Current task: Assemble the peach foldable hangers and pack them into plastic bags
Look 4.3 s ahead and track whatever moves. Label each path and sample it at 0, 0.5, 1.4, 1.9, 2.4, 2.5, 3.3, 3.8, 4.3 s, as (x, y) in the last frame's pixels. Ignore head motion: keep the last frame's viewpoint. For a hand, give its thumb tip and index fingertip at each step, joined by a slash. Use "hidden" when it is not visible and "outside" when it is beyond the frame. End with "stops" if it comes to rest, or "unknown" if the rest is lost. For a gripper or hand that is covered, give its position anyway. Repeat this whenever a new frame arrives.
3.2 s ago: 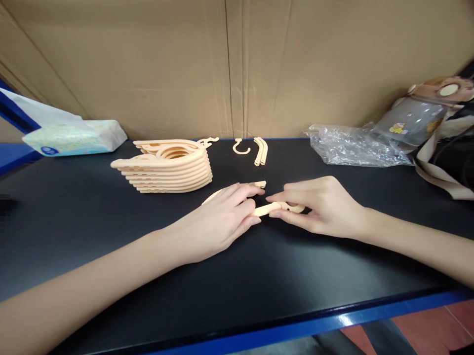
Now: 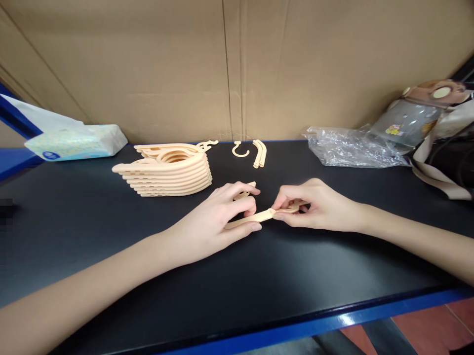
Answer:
short peach hanger end piece: (289, 209) (290, 199) (288, 202) (285, 205) (284, 212) stops
right hand: (276, 218)/(282, 218) (279, 214)/(286, 216) (275, 220)/(289, 221) (274, 215)/(285, 217) (276, 215)/(290, 212) (276, 214)/(290, 211) (274, 217)/(285, 214) (275, 218)/(286, 212) (275, 218)/(288, 212)

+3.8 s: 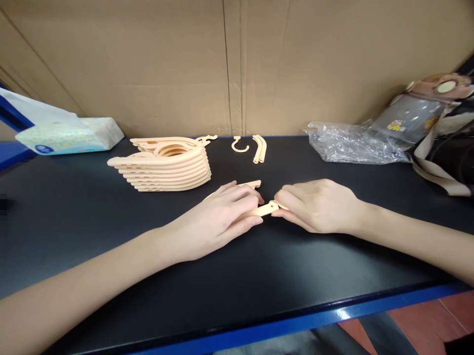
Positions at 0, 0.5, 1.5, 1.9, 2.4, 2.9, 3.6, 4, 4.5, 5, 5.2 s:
short peach hanger end piece: (283, 206) (282, 206) (284, 208) (287, 209) (287, 212) (290, 213) (290, 216) (276, 195) (263, 193) (257, 213) (255, 220)
left hand: (261, 218)/(253, 226) (261, 219)/(249, 230) (260, 220)/(251, 230) (261, 220)/(257, 226) (260, 225)/(257, 229) (259, 226)/(255, 229) (234, 195)/(241, 192) (236, 191)/(234, 190) (232, 183)/(231, 183) stops
right hand: (275, 213)/(285, 208) (275, 213)/(288, 207) (274, 214)/(287, 209) (275, 215)/(283, 210) (274, 217)/(283, 213) (277, 218)/(288, 219) (289, 220)/(289, 225) (289, 210)/(281, 213) (286, 207)/(270, 215) (277, 243)/(275, 230) (281, 238)/(264, 229)

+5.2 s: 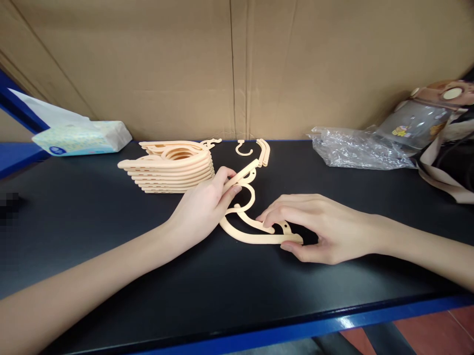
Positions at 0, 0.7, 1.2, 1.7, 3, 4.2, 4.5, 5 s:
peach foldable hanger: (247, 209) (250, 212) (247, 211) (249, 211) (266, 213) (260, 189) (260, 194) (254, 208)
short peach hanger end piece: (259, 224) (253, 227) (249, 220) (256, 219) (276, 216) (263, 175) (264, 179) (267, 193)
left hand: (240, 185)/(237, 185) (246, 190)/(241, 193) (248, 195)/(243, 196) (247, 201)/(245, 193) (245, 204)/(261, 205) (248, 208)/(253, 167) (249, 211)/(256, 168) (258, 225)/(267, 178)
right hand: (286, 242)/(268, 232) (291, 234)/(260, 232) (288, 225)/(264, 228) (286, 211)/(265, 210) (278, 206)/(276, 198) (286, 183)/(296, 194) (284, 187)/(292, 199) (280, 201)/(288, 216)

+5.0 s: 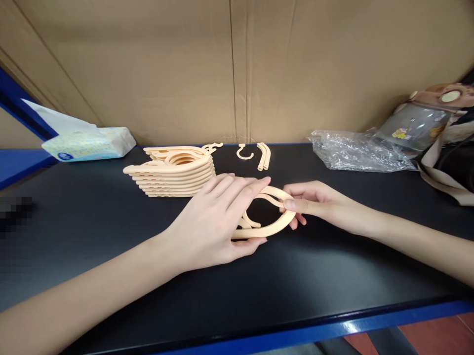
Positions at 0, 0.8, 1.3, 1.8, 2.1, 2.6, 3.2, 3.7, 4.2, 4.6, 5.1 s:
peach foldable hanger: (256, 212) (170, 146) (171, 152) (172, 153) (172, 154) stops
pair of long peach hanger arms: (265, 155) (265, 155) (265, 155) (265, 155) (265, 155) (265, 155) (265, 155) (265, 155) (265, 155) (265, 155) (276, 157)
left hand: (259, 228)/(267, 182) (179, 160)/(177, 118) (179, 165)/(181, 130) (181, 164)/(183, 132) (178, 164)/(182, 131) (150, 168)/(157, 123) (155, 167)/(157, 133) (164, 135)/(157, 96) (248, 223)/(259, 196) (249, 215)/(253, 194) (246, 216)/(253, 194)
right hand: (280, 205)/(289, 220) (280, 194)/(278, 203) (279, 197)/(279, 206) (279, 198)/(279, 207) (280, 199)/(279, 207) (280, 198)/(278, 208) (280, 199)/(279, 207) (279, 199)/(278, 207) (279, 198)/(276, 205) (278, 158)/(280, 162) (270, 154)/(273, 147)

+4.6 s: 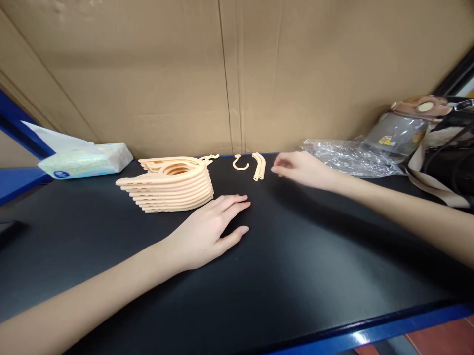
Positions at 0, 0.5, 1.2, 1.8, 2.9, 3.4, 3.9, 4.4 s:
pair of long peach hanger arms: (260, 165) (271, 167) (261, 257) (265, 250) (265, 250) (265, 250) (271, 253) (264, 243)
pair of short peach hanger end pieces: (209, 159) (209, 159) (209, 159) (209, 159) (209, 159) (205, 157) (229, 167) (238, 166)
left hand: (246, 228)/(250, 205) (244, 228)/(249, 205) (230, 217)/(248, 204) (229, 218)/(247, 205) (236, 217)/(245, 202) (248, 236)/(252, 203) (266, 279)/(288, 254) (251, 254)/(278, 241)
right hand: (273, 169)/(275, 172) (265, 165)/(268, 158) (264, 267)/(262, 260) (254, 188)/(253, 183) (237, 172)/(231, 169) (209, 158)/(195, 158) (234, 160)/(226, 163) (240, 161)/(233, 162)

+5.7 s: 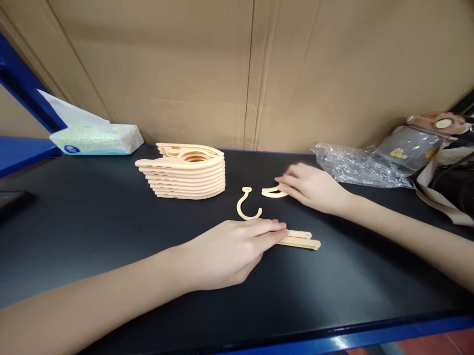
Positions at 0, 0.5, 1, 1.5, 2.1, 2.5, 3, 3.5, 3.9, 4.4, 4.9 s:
pair of long peach hanger arms: (277, 237) (279, 234) (276, 234) (276, 234) (276, 234) (276, 234) (276, 234) (279, 229) (279, 225) stops
peach hanger hook: (247, 207) (247, 207) (247, 207) (247, 207) (247, 207) (247, 207) (253, 207) (251, 205) (251, 205) (247, 204) (261, 201)
pair of short peach hanger end pieces: (276, 190) (293, 204) (290, 204) (285, 201) stops
left hand: (266, 247)/(290, 236) (277, 252)/(290, 233) (278, 239)/(275, 210) (262, 220)/(271, 213) (265, 224)/(269, 208) (267, 222)/(268, 204) (256, 218)/(262, 216) (249, 215)/(252, 217) (250, 214)/(251, 215) (249, 211)/(242, 211) (257, 215)/(257, 213)
right hand: (283, 186)/(277, 182) (305, 200)/(292, 190) (304, 203)/(294, 195) (299, 199)/(291, 195) (297, 199)/(291, 196) (294, 196)/(298, 197) (306, 208)/(299, 202) (296, 237)/(294, 228) (295, 240)/(300, 226) (300, 224)/(296, 215) (302, 217)/(294, 208)

